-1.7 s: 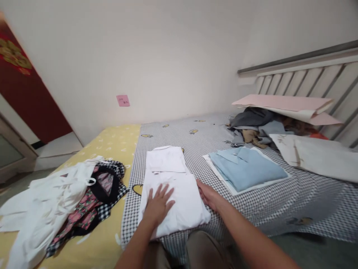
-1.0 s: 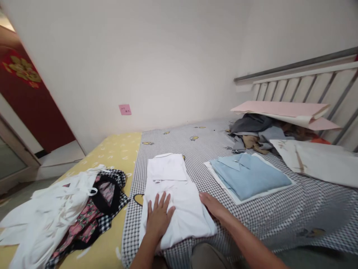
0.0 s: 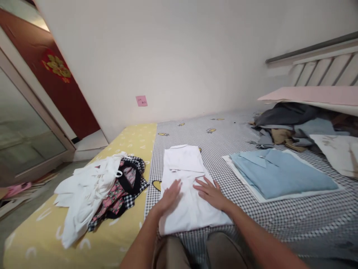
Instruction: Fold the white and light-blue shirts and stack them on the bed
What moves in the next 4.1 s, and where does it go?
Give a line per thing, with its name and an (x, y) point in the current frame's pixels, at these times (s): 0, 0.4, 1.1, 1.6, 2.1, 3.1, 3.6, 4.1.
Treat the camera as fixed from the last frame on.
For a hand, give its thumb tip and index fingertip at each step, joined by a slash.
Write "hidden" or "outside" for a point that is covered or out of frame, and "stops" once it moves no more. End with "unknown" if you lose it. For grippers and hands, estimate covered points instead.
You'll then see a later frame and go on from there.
white collared shirt with blue label: (187, 187) (187, 187) (189, 190) (192, 215) (188, 190) stops
left hand: (179, 190)/(180, 183) (162, 238)/(167, 215) (172, 227)/(174, 218) (170, 236)/(174, 244) (165, 161)/(171, 169) (162, 186)/(158, 185) (161, 180)/(160, 169) (176, 183)/(172, 174)
right hand: (199, 192)/(194, 185) (231, 226)/(217, 205) (232, 215)/(219, 211) (240, 219)/(232, 220) (194, 163)/(195, 162) (179, 180)/(177, 174) (178, 178)/(176, 173) (194, 176)/(194, 168)

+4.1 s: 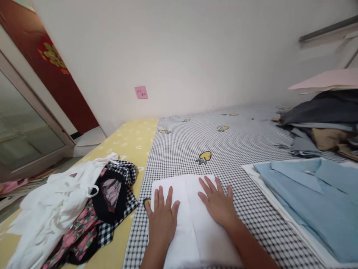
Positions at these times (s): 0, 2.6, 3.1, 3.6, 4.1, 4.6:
white collared shirt with blue label: (194, 220) (179, 177) (238, 265) (240, 262) outside (306, 267)
right hand: (201, 192)/(200, 179) (194, 178)/(188, 163) outside/(248, 254) outside/(253, 245) outside outside/(312, 194)

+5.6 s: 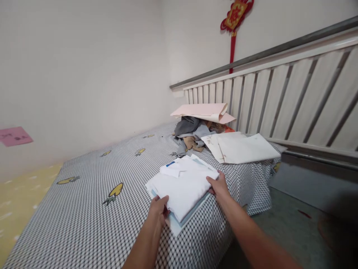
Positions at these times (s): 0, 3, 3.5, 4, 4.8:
white collared shirt with blue label: (182, 185) (183, 218) stops

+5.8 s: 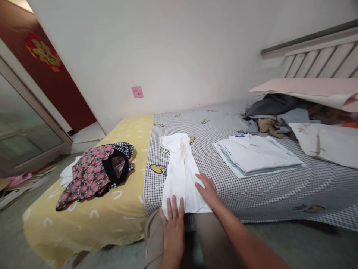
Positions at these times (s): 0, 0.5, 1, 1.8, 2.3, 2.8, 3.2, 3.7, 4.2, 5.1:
white short-sleeved blouse with ties: (182, 176) (179, 184) (179, 175) (170, 175) (185, 120) (180, 165) (180, 158) (179, 161) (181, 163) (181, 158)
left hand: (180, 218)/(183, 199) (147, 209)/(150, 202) (138, 181)/(149, 179) (79, 104)/(79, 111) (134, 128)/(134, 128) unknown
right hand: (196, 184)/(195, 177) (213, 189)/(210, 185) (211, 171)/(204, 174) (212, 90)/(216, 92) (224, 125)/(223, 123) (208, 172)/(211, 169) (217, 159)/(212, 160) (198, 186)/(200, 185) (198, 197)/(197, 200) (193, 191)/(186, 175)

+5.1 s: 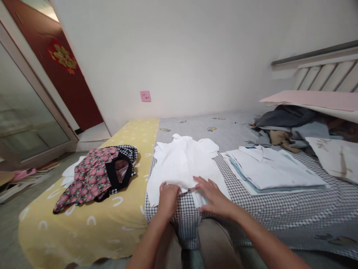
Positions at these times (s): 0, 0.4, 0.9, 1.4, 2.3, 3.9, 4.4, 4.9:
white short-sleeved blouse with ties: (186, 166) (186, 163) (186, 171) (187, 168) (190, 175) (187, 163) (187, 167) (187, 167)
left hand: (178, 191)/(183, 194) (178, 175)/(183, 177) (180, 195)/(184, 190) (169, 184)/(173, 181) (148, 208)/(155, 202) (150, 155)/(148, 156) (176, 169)/(176, 163) (146, 183)/(143, 176)
right hand: (199, 205)/(193, 186) (195, 184)/(193, 186) (215, 191)/(216, 180) (223, 176)/(219, 176) (248, 207)/(242, 207) unknown

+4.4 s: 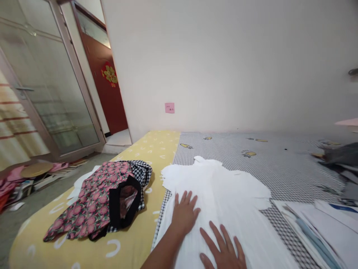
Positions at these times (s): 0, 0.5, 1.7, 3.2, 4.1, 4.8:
white short-sleeved blouse with ties: (218, 205) (218, 205) (218, 205) (218, 229) (216, 236) (214, 215)
left hand: (199, 209)/(200, 196) (156, 221)/(154, 207) (209, 216)/(209, 202) outside/(186, 259) outside unknown
right hand: (203, 251)/(200, 229) (203, 249)/(202, 226) (234, 249)/(226, 227) outside (204, 268)/(196, 243) (167, 197)/(166, 191)

